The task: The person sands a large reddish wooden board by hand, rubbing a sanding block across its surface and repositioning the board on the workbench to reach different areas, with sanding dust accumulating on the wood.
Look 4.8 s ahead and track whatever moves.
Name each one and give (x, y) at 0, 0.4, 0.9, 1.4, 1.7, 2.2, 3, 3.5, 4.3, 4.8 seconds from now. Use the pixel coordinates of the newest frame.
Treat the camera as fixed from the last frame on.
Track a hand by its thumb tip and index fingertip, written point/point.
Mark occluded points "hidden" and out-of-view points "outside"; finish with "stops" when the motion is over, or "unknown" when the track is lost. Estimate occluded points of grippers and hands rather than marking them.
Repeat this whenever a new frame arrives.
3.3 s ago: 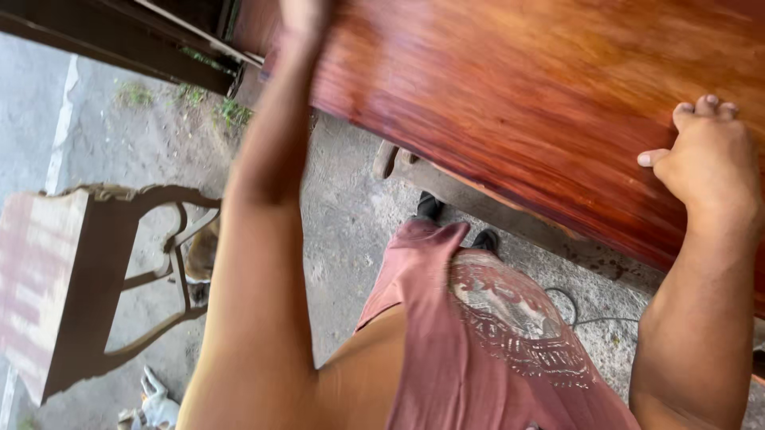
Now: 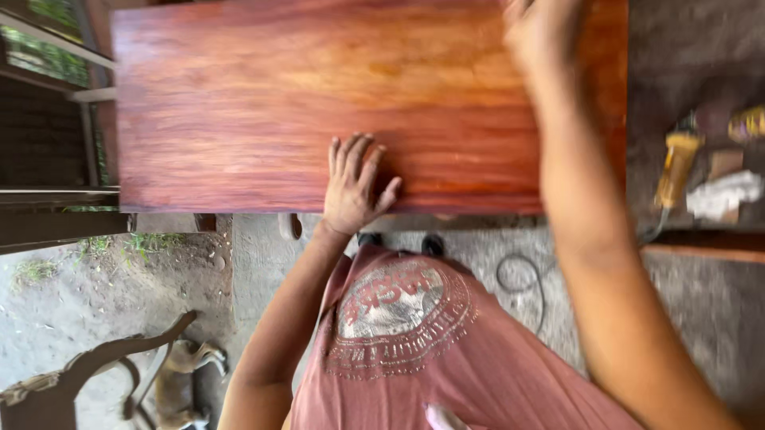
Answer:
large reddish wooden board: (371, 105) (371, 105) (371, 105) (344, 132) (257, 198) (396, 30) (392, 80) (404, 137) (417, 143) (422, 109)
yellow-handled paintbrush: hidden (510, 142) (556, 188) (599, 203) hidden hidden hidden (708, 153) (716, 270) hidden
left hand: (396, 181)/(381, 148) (387, 170)/(365, 138) (276, 184)/(268, 147) (258, 184)/(248, 155) (132, 238)/(117, 224) unknown
right hand: (512, 11)/(512, 11) (485, 129)/(486, 122) (501, 206)/(524, 159) (585, 189)/(588, 182) (640, 263)/(647, 258) (694, 212)/(705, 209) unknown

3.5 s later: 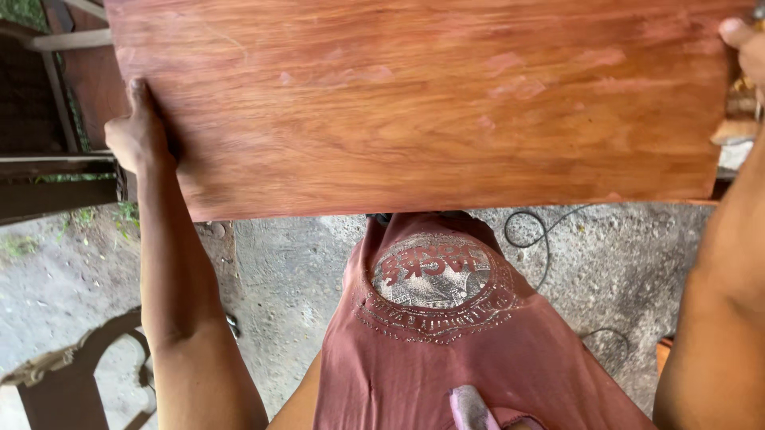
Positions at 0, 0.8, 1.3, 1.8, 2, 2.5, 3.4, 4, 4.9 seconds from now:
large reddish wooden board: (430, 96) (439, 101) (444, 64) (443, 101) (437, 114) (446, 89) (399, 102) stops
yellow-handled paintbrush: (741, 110) (726, 226) hidden hidden hidden (646, 53) hidden hidden hidden
sandpaper sanding block: (621, 137) (621, 137) (621, 137) (621, 137) (621, 137) (731, 126) (649, 62) (680, 68) (692, 38)
left hand: (138, 74)/(153, 122) (491, 213)/(504, 144) (484, 191)/(467, 122) (485, 202)/(464, 137) (481, 203)/(458, 138) (508, 185)/(476, 121) outside (426, 4)/outside (425, 5)/outside
right hand: (712, 22)/(723, 30) (736, 209)/(731, 212) (649, 101)/(656, 94) unknown

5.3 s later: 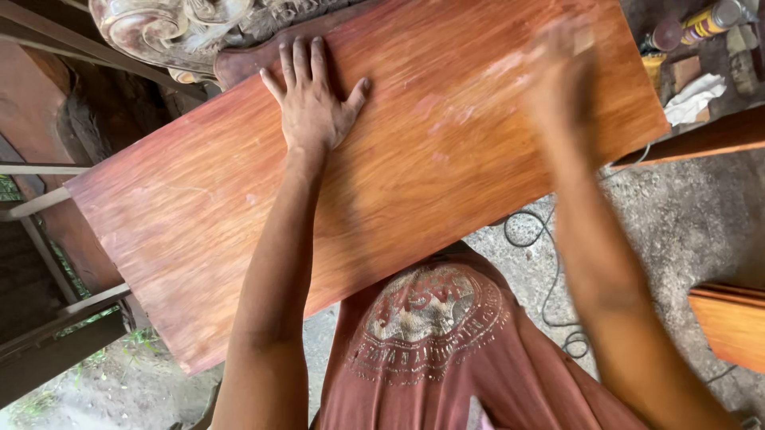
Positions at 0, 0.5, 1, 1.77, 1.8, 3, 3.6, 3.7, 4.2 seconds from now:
sandpaper sanding block: (574, 39) (486, 90) (603, 18) (517, 50) (519, 50) (594, 16) (555, 24) (549, 25) (646, 17)
right hand: (525, 77)/(522, 53) (541, 67)/(525, 64) (551, 29)/(550, 28) (520, 56)/(528, 38) (531, 49)/(539, 33) (547, 33)/(545, 37) (558, 27)/(551, 26) (533, 37)/(525, 34) (582, 41)/(572, 47)

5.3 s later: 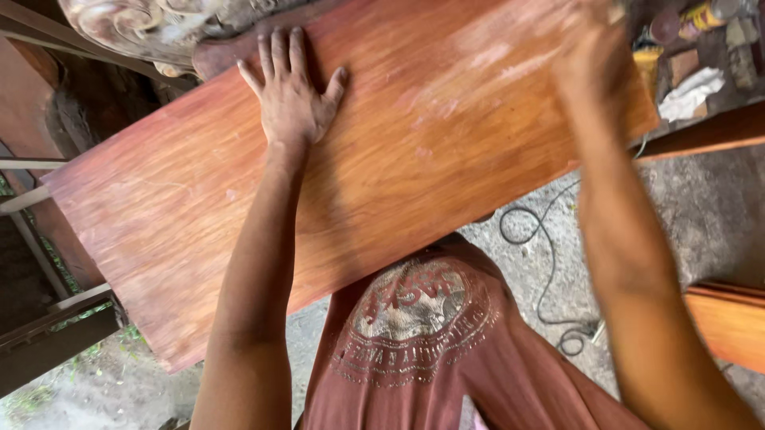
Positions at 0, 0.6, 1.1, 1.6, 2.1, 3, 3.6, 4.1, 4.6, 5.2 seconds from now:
sandpaper sanding block: (607, 14) (578, 21) (470, 67) (564, 46) (469, 79) (526, 70) (570, 62) (491, 118) (577, 92) (567, 160)
right hand: (580, 29)/(571, 27) (532, 46)/(528, 38) (484, 52)/(481, 53) (513, 57)/(509, 66) (471, 85)/(469, 80) (595, 51)/(585, 52) (507, 80)/(501, 73) (496, 114)/(492, 113) (548, 104)/(542, 115) (581, 157)/(572, 169)

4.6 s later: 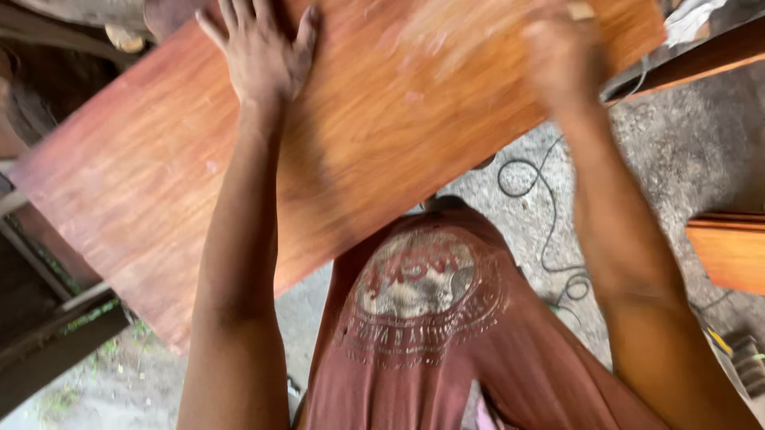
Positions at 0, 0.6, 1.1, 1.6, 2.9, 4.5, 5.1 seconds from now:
large reddish wooden board: (335, 119) (335, 119) (335, 119) (335, 119) (335, 119) hidden (395, 114)
sandpaper sanding block: (574, 13) (566, 95) (607, 73) (634, 69) (664, 44) (440, 154) (438, 187)
right hand: (542, 32)/(536, 46) (581, 89)/(572, 105) (581, 93)/(568, 99) (581, 88)/(567, 99) (625, 51)/(618, 56) (437, 179)/(429, 176) (444, 182)/(445, 172)

